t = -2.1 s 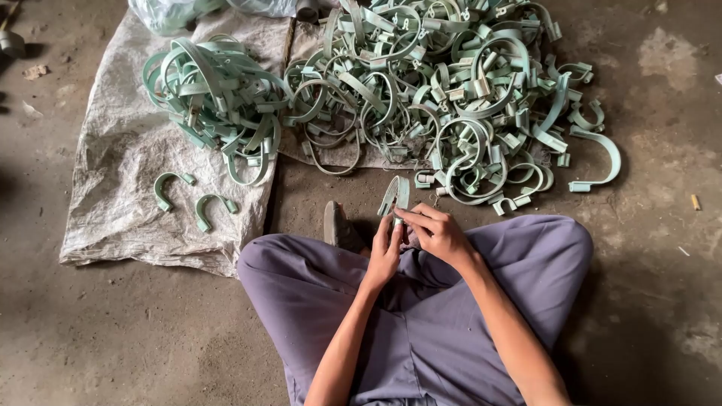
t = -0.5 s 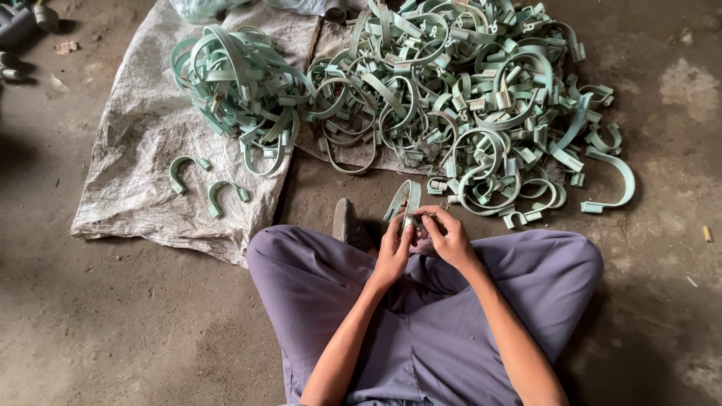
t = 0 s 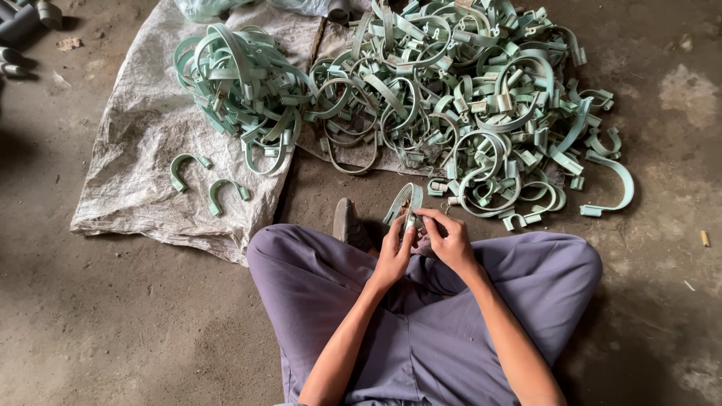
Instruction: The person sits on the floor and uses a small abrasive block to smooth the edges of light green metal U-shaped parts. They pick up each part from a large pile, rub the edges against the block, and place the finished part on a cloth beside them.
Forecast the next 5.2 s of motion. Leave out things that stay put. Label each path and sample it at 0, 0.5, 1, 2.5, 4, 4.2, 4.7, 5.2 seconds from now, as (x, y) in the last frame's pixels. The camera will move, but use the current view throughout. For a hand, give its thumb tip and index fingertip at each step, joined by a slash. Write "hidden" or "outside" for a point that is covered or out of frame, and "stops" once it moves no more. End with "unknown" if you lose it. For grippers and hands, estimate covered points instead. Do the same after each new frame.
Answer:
light green U-shaped clamp: (413, 196) (416, 196) (414, 190) (423, 198) (422, 223) (413, 208) (429, 220) (418, 216)
small dark abrasive block: (429, 222) (432, 223) (430, 225) (436, 228) (444, 219) (439, 223) (455, 213) (439, 221)
left hand: (411, 228)/(414, 214) (415, 230)/(418, 216) (410, 229)/(411, 213) (419, 233)/(420, 219) (419, 234)/(423, 228) (418, 234)/(419, 229) (418, 232)/(418, 244) (412, 228)/(420, 232)
right hand: (427, 214)/(412, 209) (421, 217)/(417, 211) (418, 220)/(409, 214) (420, 223)/(412, 218) (428, 217)/(426, 208) (421, 221)/(421, 214) (443, 209)/(443, 204) (424, 222)/(424, 209)

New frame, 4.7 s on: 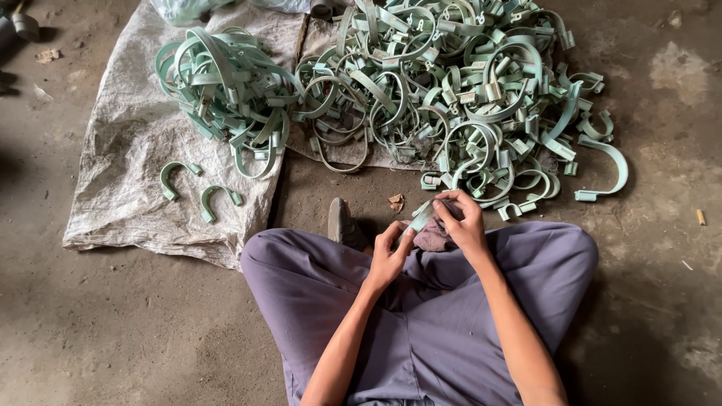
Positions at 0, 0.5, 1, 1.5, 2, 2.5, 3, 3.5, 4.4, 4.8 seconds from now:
light green U-shaped clamp: (422, 217) (411, 213) (416, 199) (431, 206) (419, 204) (426, 210) (416, 208) (419, 211) (420, 210) (429, 213)
small dark abrasive block: (448, 208) (432, 217) (436, 221) (454, 206) (439, 218) (449, 203) (443, 214) (442, 216) (437, 231) (454, 210)
left hand: (411, 229)/(412, 241) (405, 226)/(414, 229) (408, 225)/(413, 227) (416, 231)/(416, 237) (406, 226)/(414, 228) (408, 230)/(412, 235) (404, 226)/(411, 230) (407, 229)/(414, 233) (409, 232)/(414, 233) (418, 236)/(421, 237)
right hand: (436, 204)/(435, 199) (417, 219)/(416, 206) (420, 218)/(418, 212) (441, 202)/(440, 197) (421, 213)/(422, 208) (440, 203)/(442, 193) (427, 208)/(427, 206) (427, 207)/(428, 209) (420, 229)/(422, 227) (439, 207)/(441, 209)

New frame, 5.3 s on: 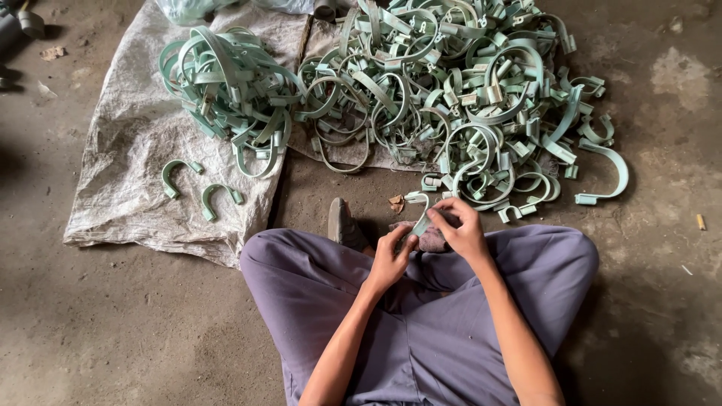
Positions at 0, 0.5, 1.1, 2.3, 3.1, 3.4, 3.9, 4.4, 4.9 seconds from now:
small dark abrasive block: (446, 218) (448, 204) (437, 228) (437, 225) (432, 210) (444, 203) (435, 219) (447, 209) (430, 227)
left hand: (416, 234)/(419, 235) (429, 242)/(427, 233) (418, 235)/(420, 234) (421, 234)/(420, 231) (414, 234)/(417, 230) (417, 236)/(419, 232) (412, 233)/(415, 228) (416, 235)/(420, 230) (409, 233)/(414, 228)
right hand: (426, 212)/(429, 208) (439, 206)/(447, 188) (418, 227)/(422, 221) (413, 225)/(422, 226) (427, 213)/(427, 205) (436, 206)/(440, 195) (423, 219)/(424, 215) (432, 208)/(429, 201) (419, 225)/(419, 221)

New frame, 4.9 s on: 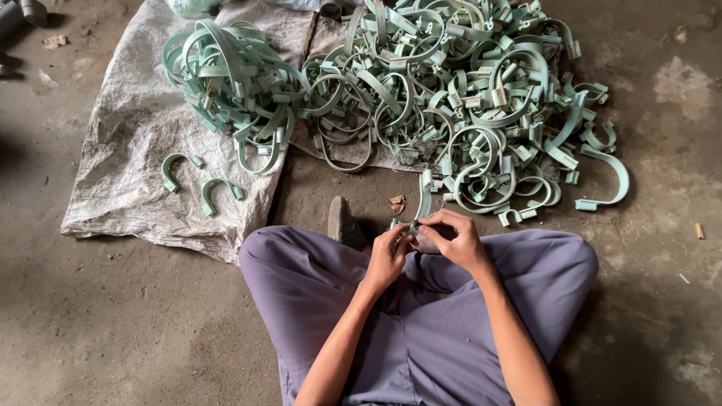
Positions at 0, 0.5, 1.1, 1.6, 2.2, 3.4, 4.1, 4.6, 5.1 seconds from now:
light green U-shaped clamp: (423, 210) (435, 223) (428, 218) (415, 185) (422, 184) (428, 193) (421, 182) (407, 194) (412, 199)
small dark abrasive block: (431, 229) (457, 206) (445, 216) (439, 226) (435, 228) (432, 233) (432, 228) (428, 230) (442, 222)
left hand: (410, 235)/(415, 229) (415, 241)/(420, 237) (422, 241)/(420, 232) (403, 226)/(408, 218) (389, 226)/(403, 215) (409, 233)/(413, 220) (413, 234)/(418, 225) (418, 239)/(413, 229) (424, 240)/(421, 227)
right hand: (421, 226)/(420, 223) (448, 206)/(449, 207) (434, 217)/(435, 216) (424, 227)/(427, 217) (427, 222)/(420, 212) (428, 223)/(418, 218) (429, 217)/(418, 213) (422, 222)/(412, 219) (431, 216)/(433, 211)

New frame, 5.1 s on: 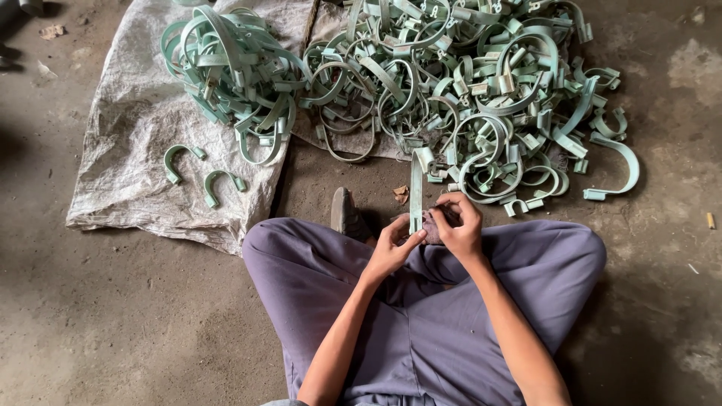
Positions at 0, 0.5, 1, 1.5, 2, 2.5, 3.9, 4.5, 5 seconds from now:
light green U-shaped clamp: (416, 189) (424, 190) (419, 187) (424, 188) (421, 187) (406, 186) (393, 189) (402, 189) (402, 190)
small dark abrasive block: (447, 213) (438, 212) (436, 218) (437, 227) (427, 231) hidden hidden hidden hidden
left hand: (429, 231)/(425, 218) (436, 236)/(433, 223) (431, 233)/(428, 224) (423, 227)/(425, 222) (402, 227)/(409, 230) (398, 229)/(407, 226) (384, 222)/(392, 229) (390, 223)/(396, 233) (388, 224)/(394, 238)
right hand: (436, 207)/(438, 202) (432, 210)/(429, 205) (430, 216)/(417, 210) (427, 226)/(413, 217) (416, 233)/(405, 225) (420, 222)/(405, 215) (400, 216)/(387, 212) (411, 209)/(392, 197) (412, 210)/(392, 199)

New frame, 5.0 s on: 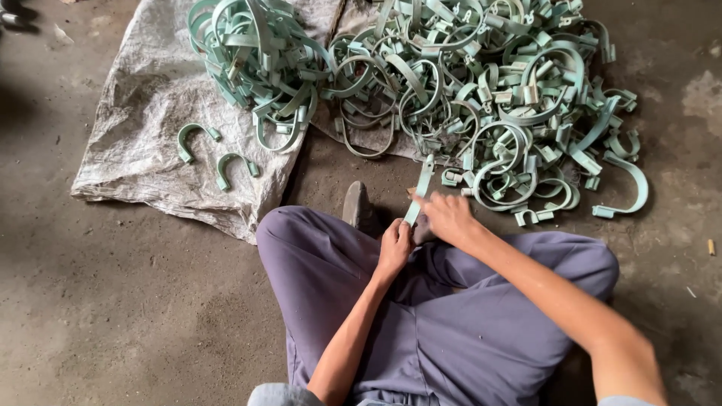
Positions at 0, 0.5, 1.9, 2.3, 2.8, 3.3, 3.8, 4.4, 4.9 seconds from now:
light green U-shaped clamp: (422, 188) (430, 194) (412, 217) (411, 210) (402, 215) (395, 209) (406, 221) (401, 223) (410, 216)
small dark abrasive block: hidden hidden hidden hidden hidden (497, 191) (436, 193) (435, 196) (434, 199)
mauve rag: (424, 229) (424, 229) (424, 229) (424, 229) (470, 193) (446, 207) stops
left hand: (405, 221)/(409, 235) (411, 226)/(415, 240) (404, 222)/(412, 224) (397, 214)/(408, 214) (384, 214)/(395, 216) (382, 208)/(393, 201) (387, 212)/(403, 207) (381, 198)/(392, 206) (399, 211)/(410, 220)
right hand: (431, 210)/(413, 197) (438, 208)/(415, 201) (421, 230)/(408, 221) (412, 226)/(400, 224) (435, 215)/(408, 211) (499, 193)/(497, 176) (417, 183)/(418, 176) (421, 195)/(427, 175) (424, 191)/(425, 190)

